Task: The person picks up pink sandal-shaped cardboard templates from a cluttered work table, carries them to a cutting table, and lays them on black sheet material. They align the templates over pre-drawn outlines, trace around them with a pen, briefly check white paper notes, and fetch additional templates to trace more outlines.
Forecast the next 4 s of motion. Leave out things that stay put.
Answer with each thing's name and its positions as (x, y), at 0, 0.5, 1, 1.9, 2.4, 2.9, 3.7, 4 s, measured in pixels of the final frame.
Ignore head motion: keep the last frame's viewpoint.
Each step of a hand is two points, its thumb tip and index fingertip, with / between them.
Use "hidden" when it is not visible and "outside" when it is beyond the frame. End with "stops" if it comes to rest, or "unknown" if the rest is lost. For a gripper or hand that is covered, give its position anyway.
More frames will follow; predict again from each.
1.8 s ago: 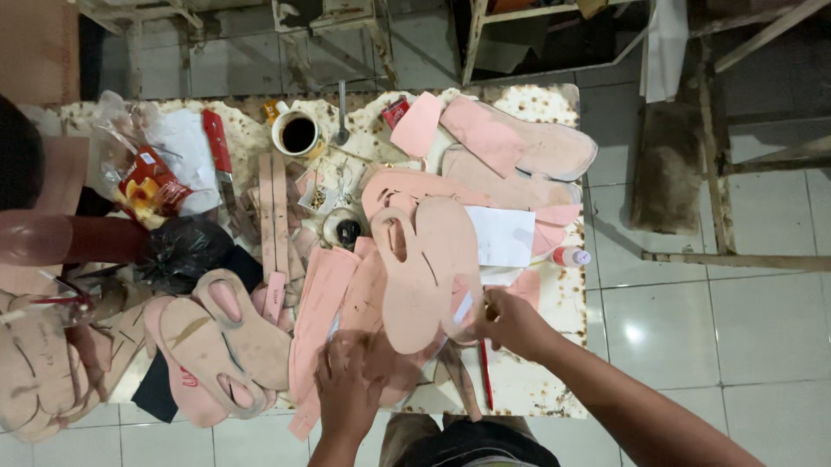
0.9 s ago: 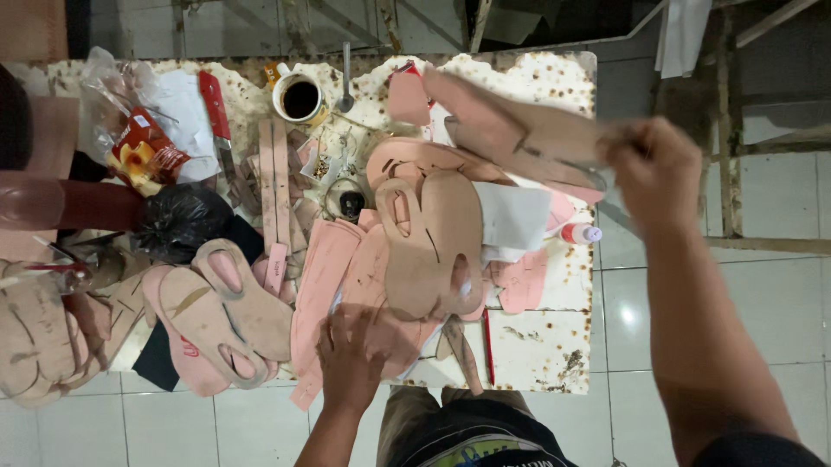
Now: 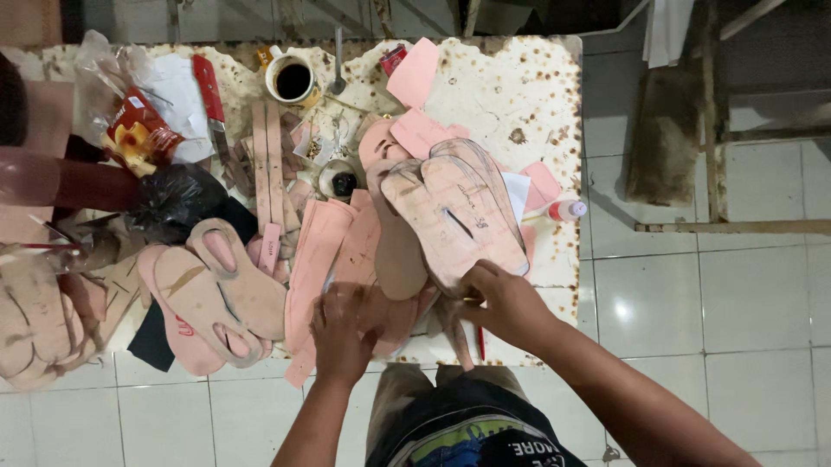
pink double-sole cardboard template marked 39: (454, 223) (528, 349) outside outside outside outside outside outside
left hand: (377, 333)/(361, 291) (415, 323)/(449, 310) (766, 363)/(771, 355) outside outside outside outside outside
right hand: (464, 313)/(470, 291) (640, 450)/(654, 440) outside outside outside outside outside outside

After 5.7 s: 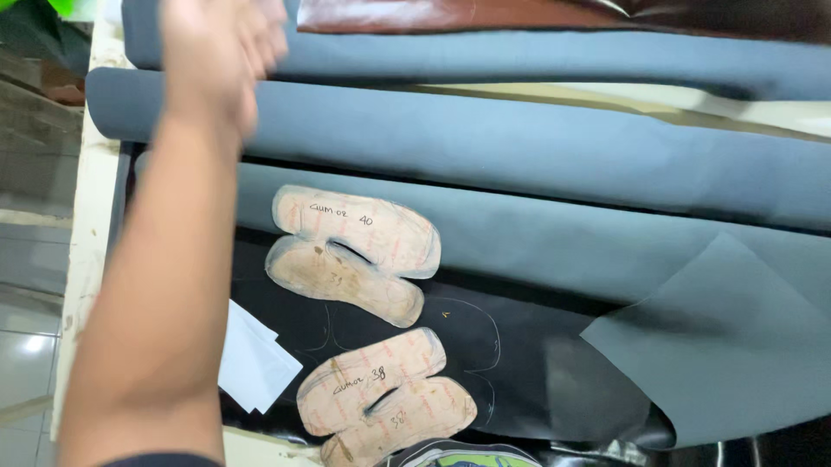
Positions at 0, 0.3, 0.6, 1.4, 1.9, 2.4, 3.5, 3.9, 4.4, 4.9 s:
pink double-sole cardboard template marked 39: (384, 400) (384, 400) (388, 386) (400, 390) (403, 389) (405, 385) (586, 352) (584, 369) (599, 387) (582, 360)
black sheet with grey-green backing: (519, 357) (519, 357) (525, 355) (531, 353) (537, 365) (551, 344) (496, 387) stops
thin gold pen: hidden hidden hidden (625, 362) (624, 333) hidden hidden (685, 422) hidden hidden
left hand: outside (339, 359)/(317, 320) (382, 416)/(347, 366) (390, 400)/(365, 361) (388, 402)/(369, 362) (371, 396)/(324, 350) (488, 410)/(485, 369) (496, 413)/(496, 379) (512, 432)/(506, 388) (596, 466)/(587, 460)
right hand: (724, 216)/(749, 188) (589, 378)/(594, 334) (617, 350)/(629, 336) (634, 359)/(643, 333) (636, 342)/(635, 329) outside (654, 408)/(657, 399) (658, 413)/(672, 399) (679, 442)/(680, 424) (627, 441)/(629, 428)

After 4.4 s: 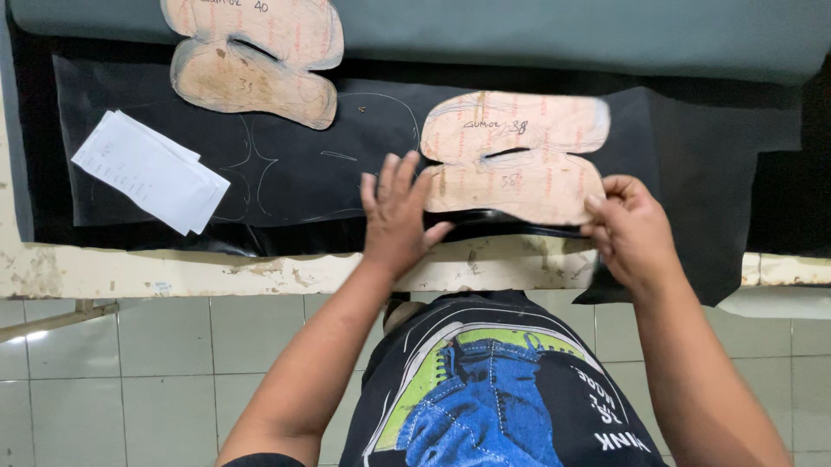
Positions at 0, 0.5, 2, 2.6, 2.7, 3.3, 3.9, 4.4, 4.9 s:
pink double-sole cardboard template marked 39: (514, 157) (500, 142) (505, 150) stops
left hand: (443, 223)/(431, 179) (519, 232)/(513, 237) (424, 207)/(419, 188) (424, 207)/(417, 192) (425, 207)/(418, 193) (427, 207)/(421, 195) (495, 219)/(496, 189) (495, 229)/(499, 201) (501, 237)/(496, 203)
right hand: (588, 191)/(593, 182) (547, 209)/(551, 203) (575, 194)/(585, 166) (575, 194)/(584, 167) (574, 195)/(585, 168) (576, 197)/(587, 169) (549, 152)/(543, 150) (421, 179)/(425, 174) (443, 147)/(448, 143)

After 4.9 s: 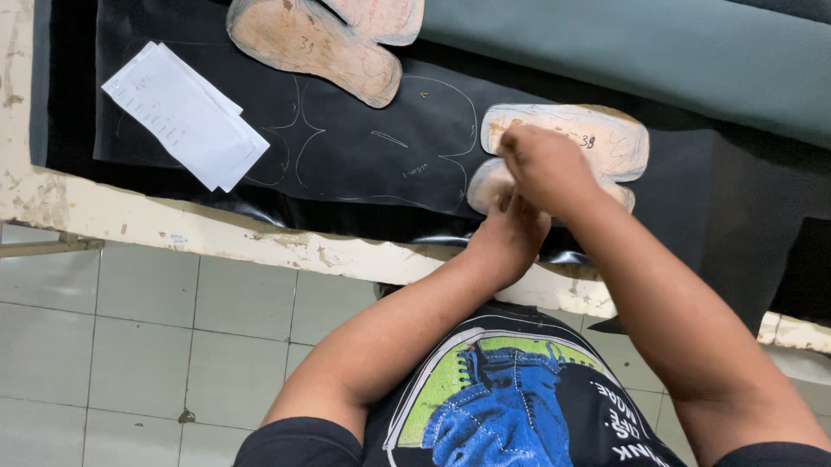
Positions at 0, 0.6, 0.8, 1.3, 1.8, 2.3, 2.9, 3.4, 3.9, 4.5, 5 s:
thin gold pen: hidden hidden hidden hidden hidden hidden (655, 217) (663, 223) (657, 215) (647, 191) (616, 226)
left hand: (533, 250)/(535, 215) (530, 242)/(537, 216) (531, 247)/(544, 207) (548, 202)/(573, 186) (537, 206)/(577, 179) (548, 203)/(560, 193) (541, 218)/(548, 185) (542, 215)/(546, 184) (540, 226)/(551, 204) (539, 220)/(562, 199) (550, 188)/(549, 190)
right hand: (499, 149)/(503, 146) (477, 113)/(483, 109) (490, 93)/(496, 90) (566, 87)/(570, 85) (656, 151)/(660, 149) (644, 187)/(644, 186) (642, 220)/(634, 213) (632, 220)/(633, 210) (631, 216)/(640, 204) (653, 191)/(649, 185) (609, 226)/(611, 223)

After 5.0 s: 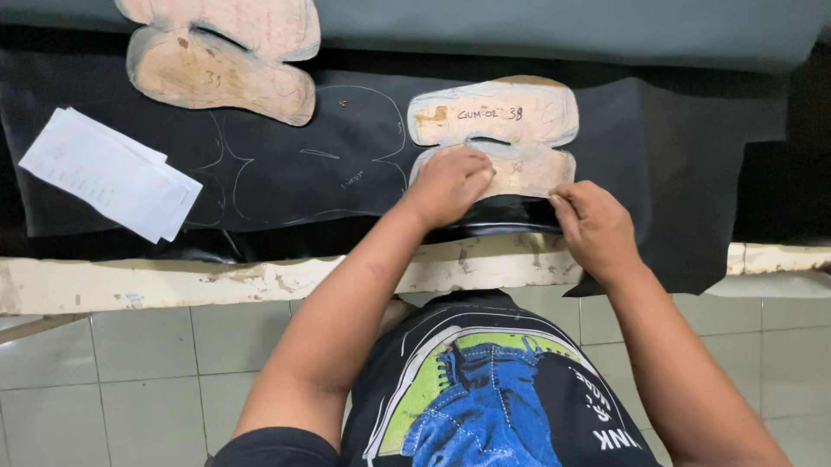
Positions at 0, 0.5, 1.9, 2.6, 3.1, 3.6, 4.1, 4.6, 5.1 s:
pink double-sole cardboard template marked 39: (492, 143) (492, 140) (491, 143) (492, 142) (492, 140) (493, 141) (489, 138) (374, 173) (351, 174)
thin gold pen: (561, 197) hidden (585, 166) (582, 160) (496, 140) (530, 140) (587, 160) (621, 207) (608, 175)
left hand: (489, 172)/(491, 174) (474, 123)/(491, 156) (464, 211)/(438, 167) (465, 209)/(455, 175) (463, 209)/(455, 174) (464, 210)/(454, 175) (463, 208)/(439, 168) (360, 244)/(339, 218) (333, 234)/(304, 215)
right hand: (555, 198)/(556, 195) (438, 213)/(428, 201) (557, 179)/(573, 158) (587, 142)/(577, 144) (509, 140)/(503, 133) (519, 141)/(517, 136) (598, 143)/(584, 147) (624, 190)/(590, 199) (581, 172)/(580, 164)

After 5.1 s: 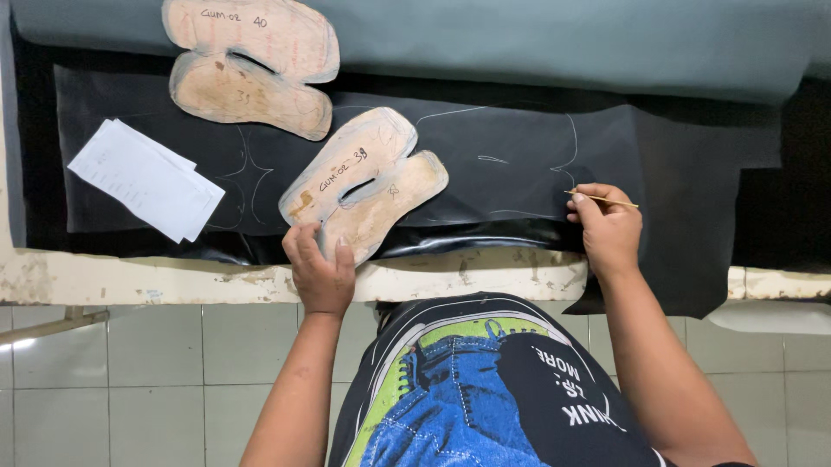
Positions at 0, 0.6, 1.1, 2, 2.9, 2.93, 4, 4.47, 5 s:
thin gold pen: (602, 198) (549, 175) (548, 174) (552, 174) (558, 175) (558, 175) (561, 178) (605, 197) (604, 207)
right hand: (577, 195)/(577, 188) (528, 170)/(533, 168) (528, 169)/(532, 169) (532, 168)/(536, 169) (537, 167)/(544, 167) (537, 168)/(543, 167) (542, 168)/(547, 167) (583, 185)/(591, 184) (580, 196)/(588, 194)

